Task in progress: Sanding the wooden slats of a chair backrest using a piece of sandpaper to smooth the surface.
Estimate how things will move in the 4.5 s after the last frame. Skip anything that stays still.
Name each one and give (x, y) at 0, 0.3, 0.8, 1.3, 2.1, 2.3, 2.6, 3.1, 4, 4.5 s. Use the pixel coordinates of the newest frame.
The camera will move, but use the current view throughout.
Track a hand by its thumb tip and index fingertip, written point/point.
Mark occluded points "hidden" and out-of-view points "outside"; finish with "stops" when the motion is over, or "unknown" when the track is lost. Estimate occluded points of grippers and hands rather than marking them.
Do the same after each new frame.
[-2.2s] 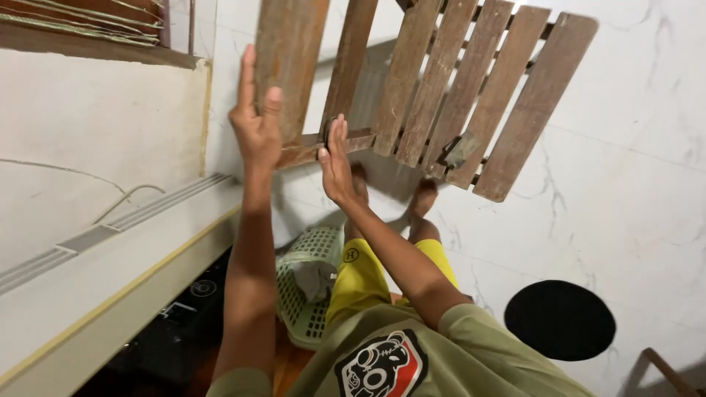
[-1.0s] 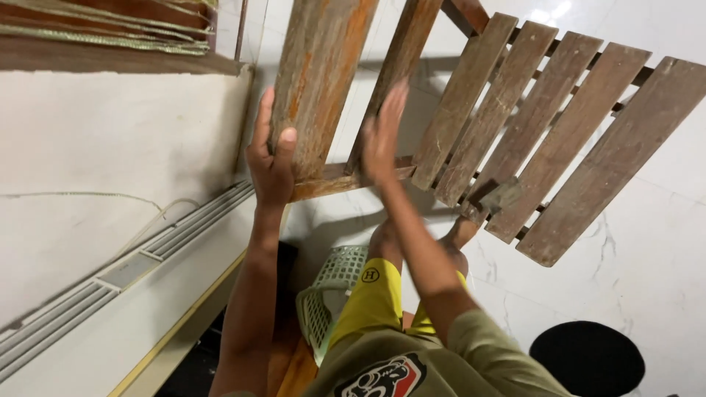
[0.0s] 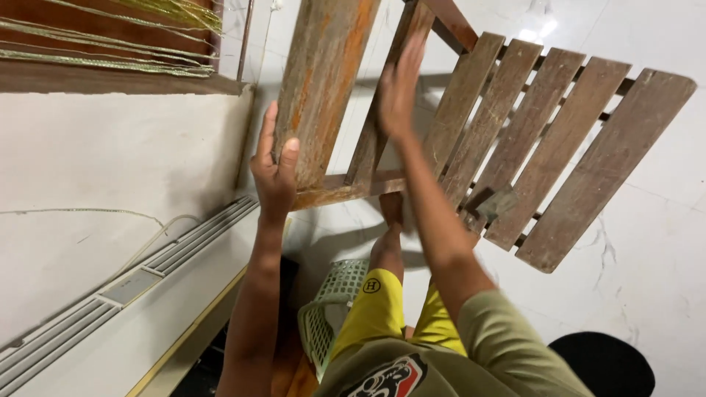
wooden slatted chair: (447, 121) (452, 117) (451, 108) (455, 113) (461, 119) (449, 114) (440, 119) (443, 117) (445, 99) (448, 97)
dark piece of sandpaper: (389, 75) (381, 98) (367, 133) (371, 108) (364, 142) (359, 145) (354, 150) (380, 64) (386, 52) hidden
left hand: (290, 140)/(273, 107) (286, 135)/(268, 102) (281, 125)/(261, 92) unknown
right hand: (391, 68)/(419, 35) (351, 164)/(379, 132) (365, 118)/(391, 85) (363, 102)/(395, 65) (356, 143)/(386, 111) (329, 207)/(353, 168) (345, 156)/(372, 124) (377, 75)/(399, 49) (379, 59)/(399, 24) unknown

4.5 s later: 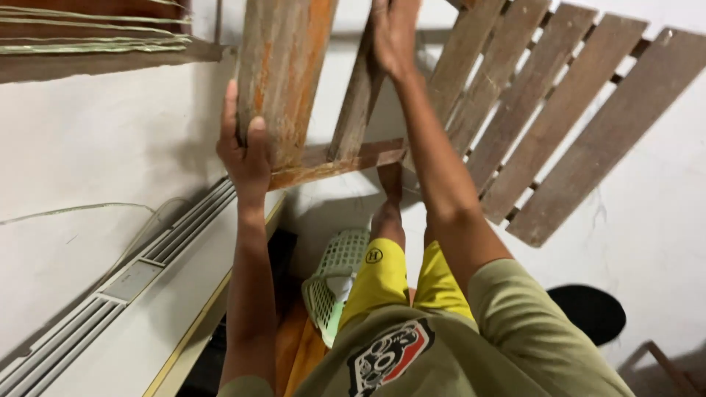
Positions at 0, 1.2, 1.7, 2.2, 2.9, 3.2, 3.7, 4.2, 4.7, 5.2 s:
wooden slatted chair: (447, 83) (456, 93) (455, 90) (447, 94) (459, 92) (463, 92) (464, 89) (456, 101) (460, 97) (461, 96)
dark piece of sandpaper: hidden (379, 19) hidden hidden (383, 32) (395, 32) (378, 76) (369, 111) (360, 143) (352, 173)
left hand: (255, 125)/(232, 88) (259, 127)/(236, 89) (273, 131)/(237, 91) (272, 133)/(236, 94) (275, 136)/(239, 96) (277, 136)/(243, 95) (282, 133)/(244, 95) (283, 134)/(244, 96) (286, 132)/(243, 94) (283, 139)/(247, 97)

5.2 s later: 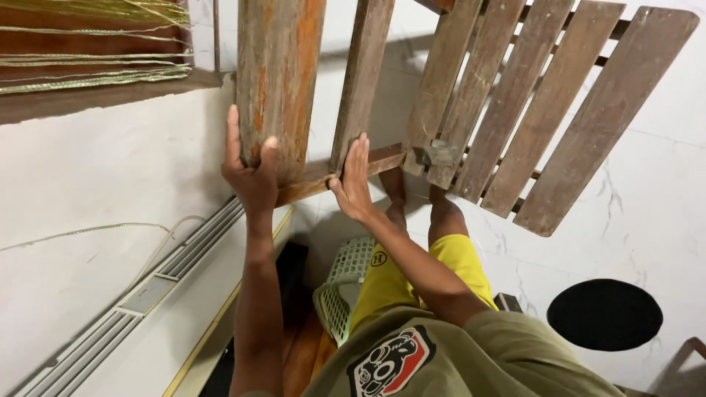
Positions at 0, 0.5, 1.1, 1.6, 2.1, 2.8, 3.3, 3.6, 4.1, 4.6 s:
wooden slatted chair: (430, 88) (436, 90) (436, 88) (434, 95) (439, 97) (442, 80) (437, 85) (443, 86) (445, 85) (445, 91)
right hand: (333, 175)/(359, 137) (339, 155)/(363, 116) (344, 76)/(376, 30) (340, 71)/(372, 29) (347, 63)/(369, 19) (339, 106)/(369, 60) (353, 40)/outside unknown

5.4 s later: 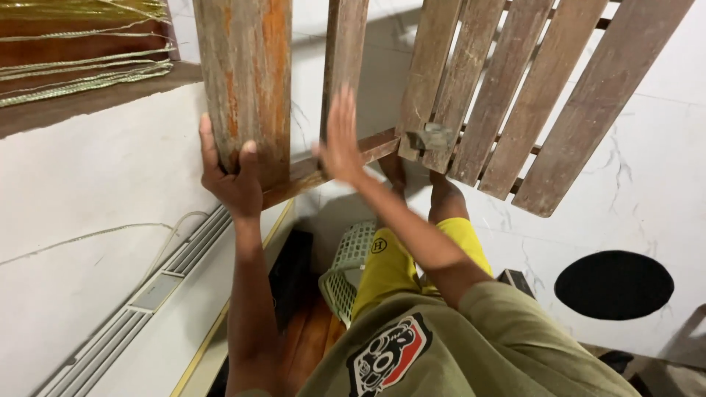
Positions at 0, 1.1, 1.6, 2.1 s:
wooden slatted chair: (422, 75) (417, 93) (417, 90) (414, 87)
right hand: (313, 130)/(341, 87) (322, 148)/(345, 101) (317, 172)/(338, 125) (326, 78)/(348, 25)

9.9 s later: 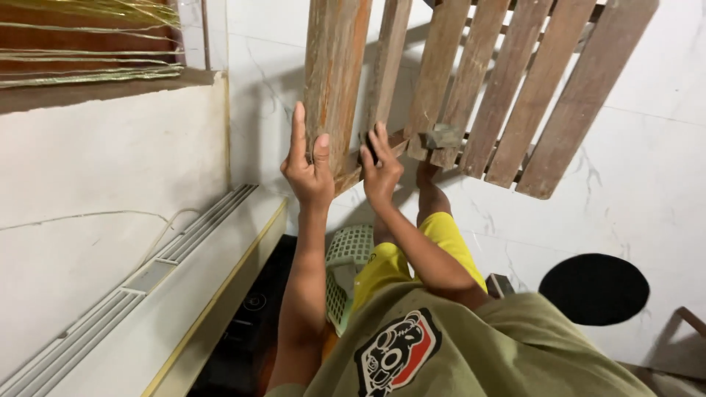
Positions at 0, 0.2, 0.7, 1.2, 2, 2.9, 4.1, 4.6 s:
dark piece of sandpaper: (370, 146) (386, 88) (393, 49) hidden hidden hidden hidden hidden
left hand: (323, 138)/(300, 112) (329, 140)/(305, 113) (329, 139)/(306, 113) (338, 148)/(312, 121) (342, 148)/(317, 122) (352, 153)/(327, 126) (339, 144)/(314, 118) (357, 149)/(332, 122)
right hand: (367, 141)/(374, 123) (378, 92)/(390, 73) (386, 56)/(399, 39) unknown

